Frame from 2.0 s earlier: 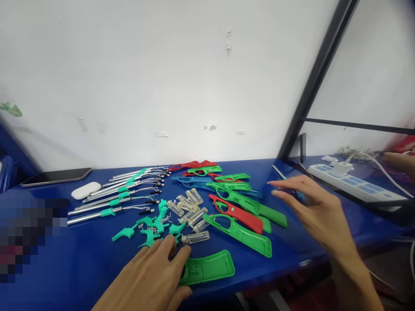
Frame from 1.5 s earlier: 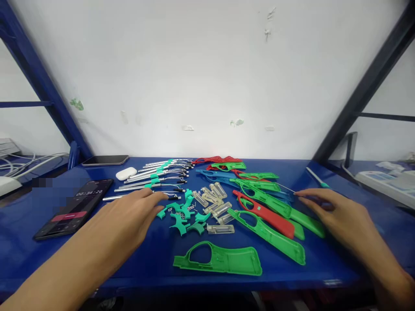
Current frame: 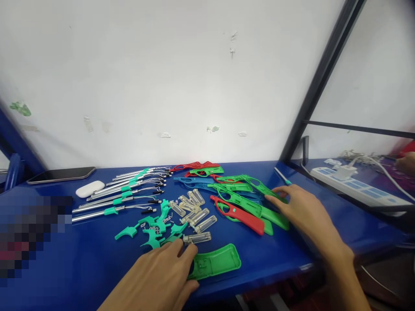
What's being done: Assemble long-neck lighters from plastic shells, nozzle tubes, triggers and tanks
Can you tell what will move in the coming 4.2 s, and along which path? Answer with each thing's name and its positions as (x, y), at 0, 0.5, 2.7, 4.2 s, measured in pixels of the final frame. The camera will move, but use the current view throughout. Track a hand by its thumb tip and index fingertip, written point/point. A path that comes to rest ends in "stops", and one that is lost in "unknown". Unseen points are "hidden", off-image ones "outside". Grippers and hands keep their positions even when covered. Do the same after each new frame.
green lighter shell half: (206, 263) (213, 260) (169, 277) (179, 283)
metal nozzle tube with teal collar and wires: (110, 212) (110, 212) (110, 212) (70, 301)
left hand: (182, 279)/(196, 264) (190, 269)/(202, 261) (133, 300)/(144, 258) (111, 287)/(127, 279)
right hand: (268, 194)/(273, 194) (254, 202)/(255, 205) (241, 245)/(234, 237) (203, 295)/(205, 290)

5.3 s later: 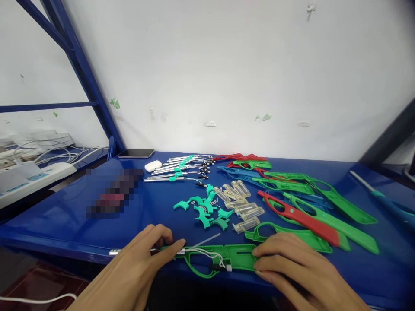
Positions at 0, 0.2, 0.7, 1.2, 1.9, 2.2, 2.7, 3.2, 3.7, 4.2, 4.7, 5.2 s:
metal nozzle tube with teal collar and wires: (153, 251) (154, 253) (152, 258) (154, 255) (154, 250) (155, 252) (156, 250) (157, 242) (161, 242) (160, 245) (160, 245) (162, 241)
left hand: (148, 260)/(185, 248) (144, 267)/(188, 244) (150, 273)/(185, 245) (177, 245)/(188, 239) (157, 246)/(189, 236) (161, 248)/(189, 239) (177, 244)/(184, 249) (175, 245)/(186, 252) (191, 235)/(189, 247) (195, 236)/(205, 238) (195, 236)/(204, 237) (193, 213)/(197, 220)
right hand: (262, 274)/(256, 273) (262, 273)/(255, 274) (263, 274)/(256, 275) (262, 276)/(256, 274) (264, 273)/(257, 273) (262, 274)/(254, 272) (263, 272)/(253, 271) (264, 273)/(254, 271) (259, 275)/(255, 273) (230, 241)/(225, 247) (230, 242)/(228, 248) (233, 252)/(229, 253)

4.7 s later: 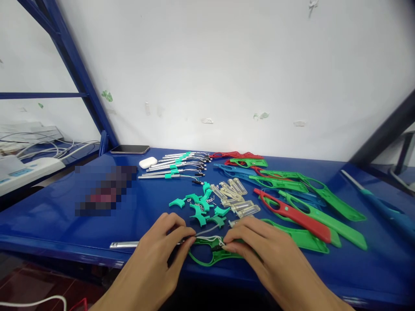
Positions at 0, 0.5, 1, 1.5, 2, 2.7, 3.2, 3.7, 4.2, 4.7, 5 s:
green lighter shell half: (219, 251) (218, 249) (221, 249) (221, 249) (222, 250) (224, 251) (226, 251) (226, 251) (228, 251) (227, 251) (225, 250)
metal nozzle tube with teal collar and wires: (154, 244) (157, 241) (158, 240) (156, 243) (156, 242) (159, 241) (161, 241) (161, 241) (163, 239) (161, 239) (160, 239)
teal plastic trigger: (198, 219) (199, 216) (202, 248) (207, 251) (210, 253) (214, 253) (215, 253) (215, 255) (215, 257) (214, 256) (212, 251)
left hand: (192, 235)/(201, 236) (189, 212)/(193, 218) (185, 239)/(194, 253) (189, 245)/(196, 259) (190, 244)/(202, 257) (196, 244)/(206, 255) (196, 244)/(207, 253) (196, 246)/(208, 256) (196, 247)/(208, 258) (194, 246)/(205, 253) (192, 241)/(207, 246)
right hand: (227, 241)/(224, 246) (230, 250)/(226, 251) (230, 249)/(227, 252) (230, 248)/(227, 253) (230, 251)/(227, 254) (235, 246)/(231, 253) (230, 251)/(232, 257) (228, 253)/(231, 260) (230, 260)/(232, 269) (228, 260)/(231, 267) (229, 255)/(230, 260)

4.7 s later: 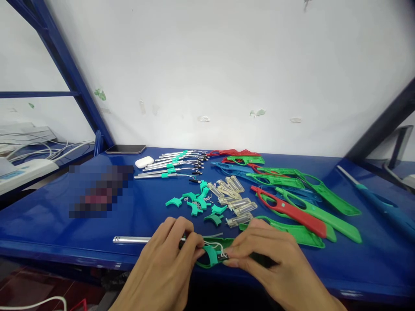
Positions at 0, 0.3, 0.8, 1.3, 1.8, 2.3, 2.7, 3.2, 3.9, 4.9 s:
teal plastic trigger: (211, 254) (209, 249) (209, 247) (208, 247) (209, 248) (215, 249) (218, 247) (210, 245) stops
left hand: (190, 245)/(202, 252) (188, 240)/(204, 245) (181, 239)/(205, 240) (177, 243)/(206, 239) (196, 250)/(209, 250) (203, 260)/(211, 256) (204, 256)/(213, 250) (195, 233)/(205, 231) (194, 237)/(206, 241) (175, 239)/(184, 238)
right hand: (225, 258)/(227, 265) (226, 253)/(227, 257) (226, 254)/(224, 259) (226, 253)/(222, 257) (229, 261)/(222, 262) (239, 253)/(225, 260) (237, 252)/(224, 257) (233, 257)/(221, 250) (219, 232)/(210, 235) (225, 238)/(211, 239)

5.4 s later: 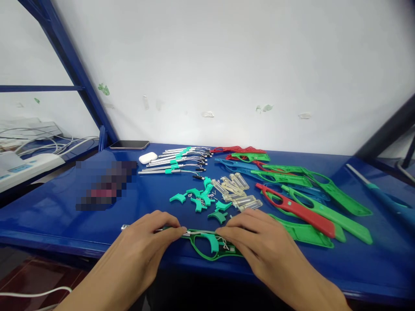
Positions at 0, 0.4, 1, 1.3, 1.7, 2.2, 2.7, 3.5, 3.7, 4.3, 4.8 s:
green lighter shell half: (224, 244) (224, 245) (233, 243) stops
metal nozzle tube with teal collar and wires: (161, 231) (162, 230) (166, 232) (166, 232) (166, 232) (173, 234) stops
clear plastic fuel tank: hidden hidden hidden (244, 217) (244, 217) (242, 214) (256, 205) (258, 205) (258, 204) (266, 210) (269, 213)
small metal valve lever: hidden hidden hidden hidden hidden hidden hidden (215, 181) (223, 179) (239, 195) (251, 203)
left hand: (166, 232)/(190, 234) (190, 230)/(201, 226) (214, 227)/(222, 237) (215, 229)/(221, 237) (212, 227)/(222, 231) (198, 192)/(201, 197) (211, 194)/(208, 189) (214, 181)/(213, 187) (222, 175)/(222, 182) (246, 187)/(239, 195) (258, 196)/(256, 204)
right hand: (230, 235)/(215, 235) (230, 234)/(214, 235) (241, 217)/(232, 217) (254, 213)/(247, 212) (239, 224)/(240, 224) (247, 211)/(237, 218) (251, 206)/(250, 205) (251, 209)/(250, 206) (251, 210)/(248, 200) (256, 211)/(257, 209) (257, 211)/(259, 214)

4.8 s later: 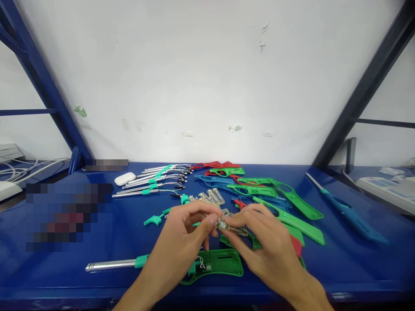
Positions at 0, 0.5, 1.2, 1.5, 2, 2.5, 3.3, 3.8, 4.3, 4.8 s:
clear plastic fuel tank: (233, 228) (235, 227) (237, 232) (238, 235) (225, 234) (221, 244) stops
small metal valve lever: (218, 220) (220, 220) (223, 229) (224, 232) (212, 235) (207, 246) stops
left hand: (223, 213)/(224, 220) (224, 213)/(225, 222) (223, 221)/(201, 235) (224, 223)/(203, 238) (202, 248)/(202, 256) (196, 240)/(200, 254) (197, 240)/(200, 254) stops
right hand: (225, 227)/(226, 230) (227, 226)/(226, 228) (229, 229)/(228, 234) (231, 230)/(229, 234) (222, 238)/(213, 230) (215, 247)/(208, 243) (215, 248)/(208, 239) (216, 249)/(207, 239) (215, 249)/(208, 242) (217, 249)/(209, 238)

